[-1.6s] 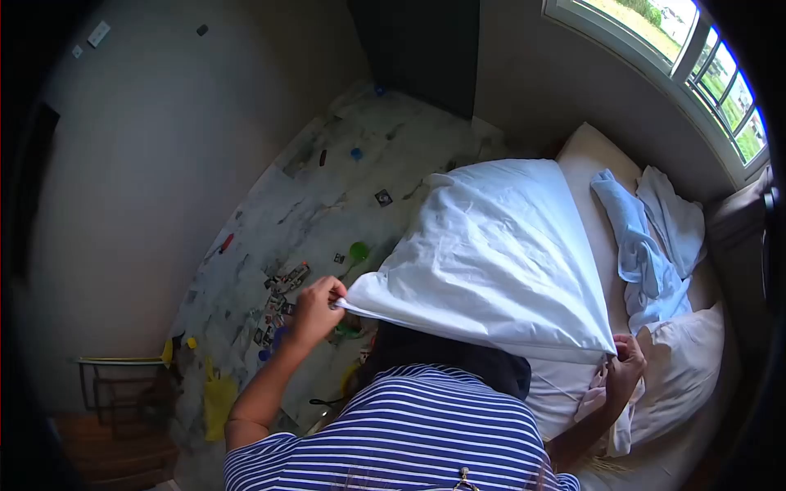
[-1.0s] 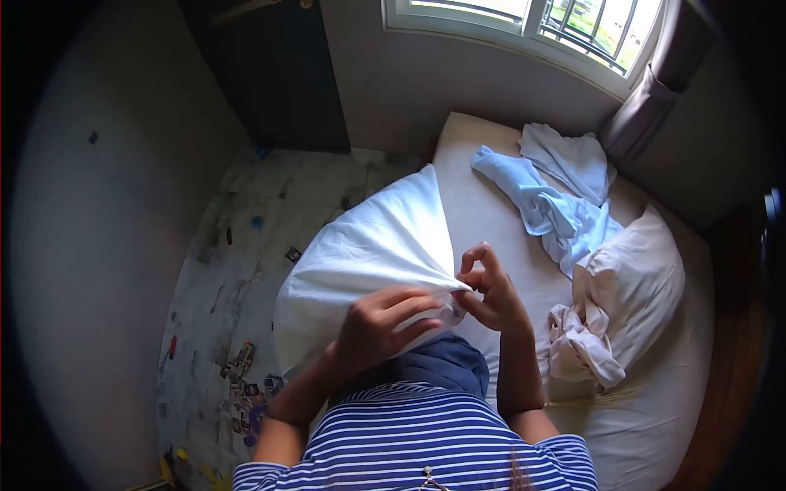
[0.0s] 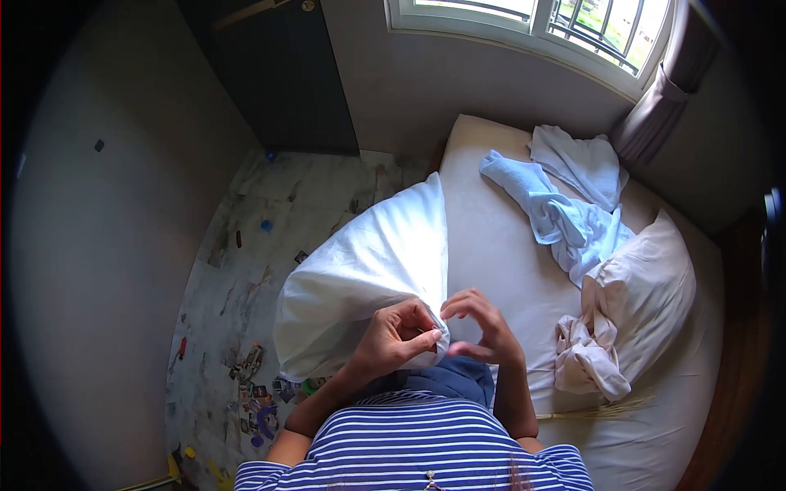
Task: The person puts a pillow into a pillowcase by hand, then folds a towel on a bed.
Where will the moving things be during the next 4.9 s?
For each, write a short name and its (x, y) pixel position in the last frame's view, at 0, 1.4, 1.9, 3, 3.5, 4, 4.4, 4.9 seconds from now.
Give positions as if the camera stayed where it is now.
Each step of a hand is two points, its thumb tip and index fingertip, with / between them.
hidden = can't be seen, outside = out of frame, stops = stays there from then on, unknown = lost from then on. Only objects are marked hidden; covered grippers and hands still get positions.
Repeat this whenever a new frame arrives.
white pillow: (366, 268) (340, 268) (345, 268) (403, 279) (394, 265) (432, 270) (390, 302) (390, 302)
pale peach pillowcase: (588, 356) (588, 356) (588, 356) (588, 356) (588, 356) (591, 351) (416, 174) (293, 251)
left hand: (437, 332)/(434, 330) (383, 319)/(374, 325) (377, 308)/(366, 314) (335, 257)/(322, 246) (322, 271)/(319, 257) (352, 261)/(348, 236) (377, 234)/(306, 176) (268, 222)/(255, 196)
right hand: (442, 348)/(452, 317) (397, 323)/(416, 322) (426, 295)/(427, 292) (487, 281)/(496, 282) (450, 272)/(462, 271) (592, 340)/(596, 338) (405, 240)/(389, 234) (349, 208)/(341, 175)

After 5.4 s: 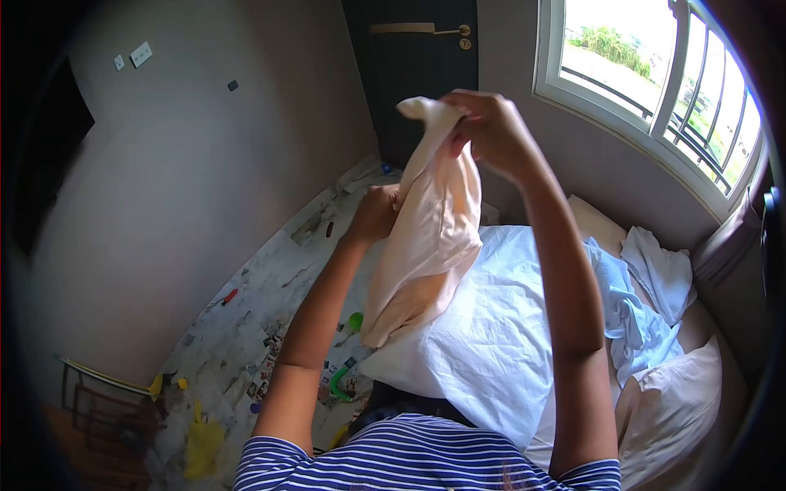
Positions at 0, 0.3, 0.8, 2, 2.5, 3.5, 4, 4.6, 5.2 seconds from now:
pale peach pillowcase: (427, 233) (436, 221) (430, 220) (449, 226) (427, 233) (499, 220) (488, 259) (509, 268) (500, 204)
left hand: (417, 204)/(407, 196) (392, 179)/(380, 185) (371, 239)/(380, 224) (376, 170)/(362, 183) (346, 192)/(342, 198) (383, 254)/(384, 252) (475, 337)/(483, 327) (462, 247)/(469, 238) (390, 143)/(403, 141)
right hand: (456, 127)/(435, 111) (529, 136)/(521, 125) (511, 124)/(510, 119) (557, 203)/(550, 202) (534, 215)/(526, 214) (593, 150)/(594, 148) (491, 327)/(496, 318) (563, 301)/(566, 301) (593, 179)/(595, 176)

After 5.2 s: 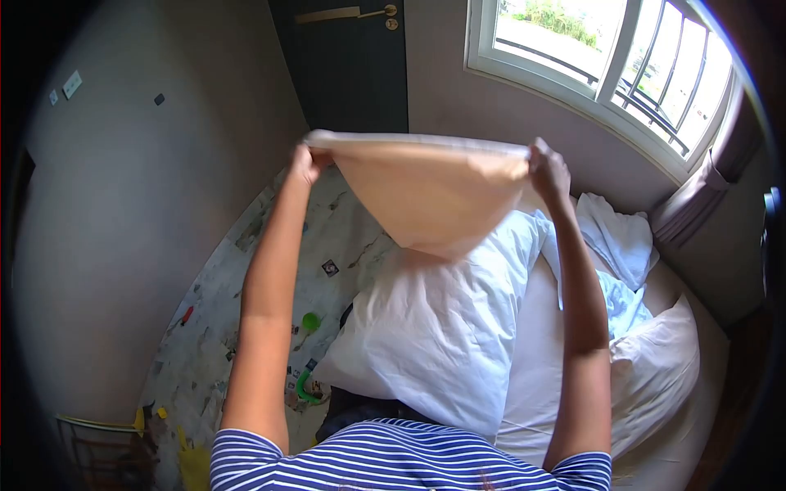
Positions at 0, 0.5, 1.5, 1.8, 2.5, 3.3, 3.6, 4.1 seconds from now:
white pillow: (442, 325) (442, 325) (435, 313) (498, 261) (462, 347) (444, 340) stops
pale peach pillowcase: (427, 190) (379, 232) (409, 245) (380, 266) (365, 283) (397, 204) (379, 220) (405, 199)
left hand: (307, 140)/(321, 135) (306, 274)/(300, 279) (379, 275)/(381, 279) (357, 262)/(364, 267) (392, 228)/(396, 236) (389, 183)/(388, 186) (374, 192)/(372, 199) (357, 208)/(352, 216)
right hand: (530, 152)/(532, 148) (488, 211)/(485, 207) (495, 240)/(497, 241) (557, 204)/(559, 211) (510, 310)/(499, 306) (405, 192)/(399, 191) (366, 208)/(377, 196) (424, 191)/(431, 186)

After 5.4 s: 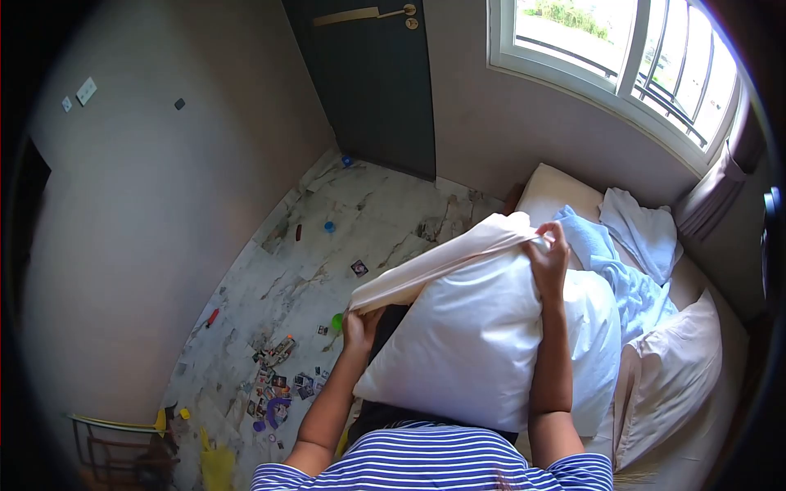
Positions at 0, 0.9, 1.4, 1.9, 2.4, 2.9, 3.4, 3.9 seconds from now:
white pillow: (485, 344) (495, 330) (489, 314) (499, 335) (507, 326) (511, 328) (517, 328) (518, 327)
pale peach pillowcase: (436, 261) (424, 251) (423, 254) (410, 289) (411, 299) (414, 293) (426, 263) (428, 279)
left hand: (353, 297)/(365, 293) (342, 270)/(345, 262) (357, 336)/(361, 319) (406, 380)/(393, 372) (417, 370)/(416, 368) (424, 370)/(426, 368) (425, 277)/(412, 284) (454, 308)/(447, 314)
right hand: (522, 239)/(539, 233) (535, 217)/(548, 218) (516, 204)/(526, 206) (473, 243)/(484, 236) (419, 347)/(415, 331) (453, 277)/(455, 256) (438, 306)/(441, 276) (455, 306)/(451, 282)

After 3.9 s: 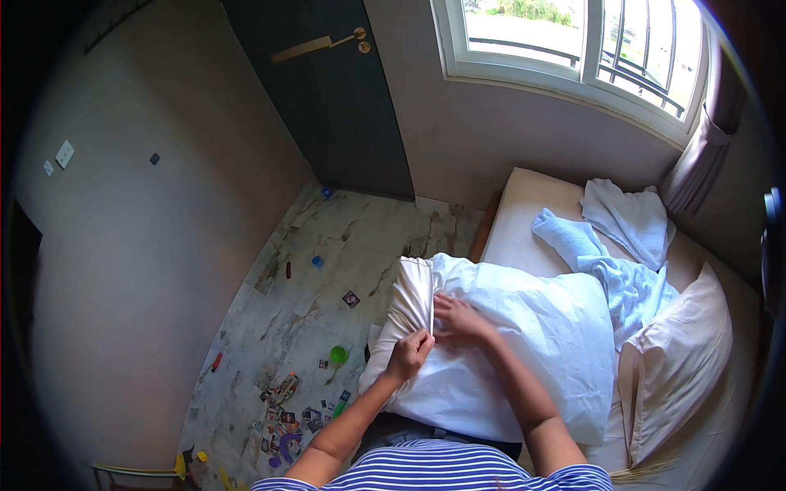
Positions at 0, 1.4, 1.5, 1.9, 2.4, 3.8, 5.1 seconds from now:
white pillow: (504, 346) (507, 355) (507, 357) (499, 360) (491, 355) (490, 336) (492, 338)
pale peach pillowcase: (403, 313) (405, 306) (408, 296) (405, 316) (413, 302) (394, 295) (382, 306)
left hand: (432, 339)/(427, 345) (463, 309)/(457, 301) (443, 310)/(434, 299) (466, 343)/(461, 340) (400, 358)/(397, 355) (380, 352)/(364, 343) (384, 343)/(381, 347)
right hand: (435, 335)/(429, 311) (453, 302)/(462, 295) (452, 298)/(468, 283) (466, 286)/(459, 271) (463, 269)/(466, 265) (402, 374)/(393, 345) (402, 368)/(392, 351)

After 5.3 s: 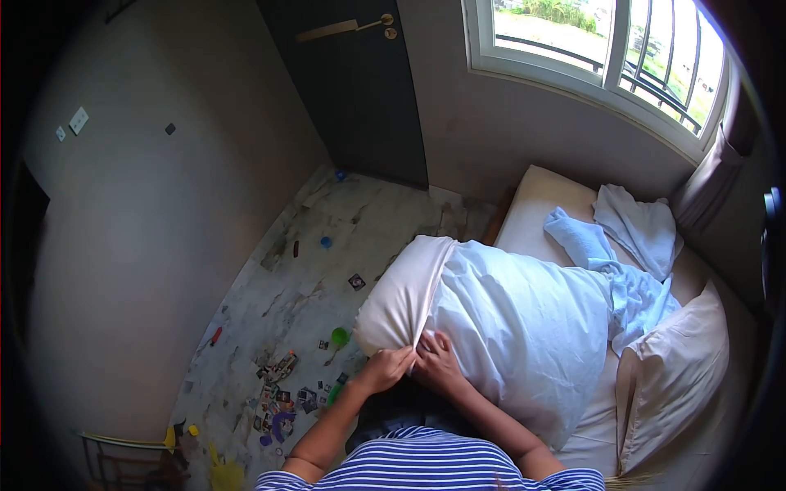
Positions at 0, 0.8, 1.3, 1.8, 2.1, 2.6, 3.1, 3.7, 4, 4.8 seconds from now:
white pillow: (504, 329) (502, 325) (501, 337) (511, 350) (516, 354) (512, 351) (553, 325) (504, 340) (498, 345) (497, 346)
pale peach pillowcase: (403, 295) (410, 296) (407, 283) (406, 290) (384, 286) (396, 307) (423, 256) (429, 261) (427, 262) (412, 254)
left hand: (416, 354)/(409, 357) (449, 346)/(443, 346) (436, 313)/(419, 312) (468, 320)/(455, 320) (449, 260)/(435, 266) (464, 328)/(455, 331) (497, 315)/(493, 318) (387, 337)/(383, 334) (385, 278)/(374, 271) (355, 244)/(363, 237)
right hand: (414, 365)/(413, 348) (457, 351)/(461, 340) (475, 287)/(496, 281) (477, 319)/(503, 299) (450, 338)/(475, 318) (511, 324)/(522, 268) (540, 324)/(558, 315) (443, 387)/(449, 354) (453, 393)/(467, 374) (452, 309)/(463, 283)

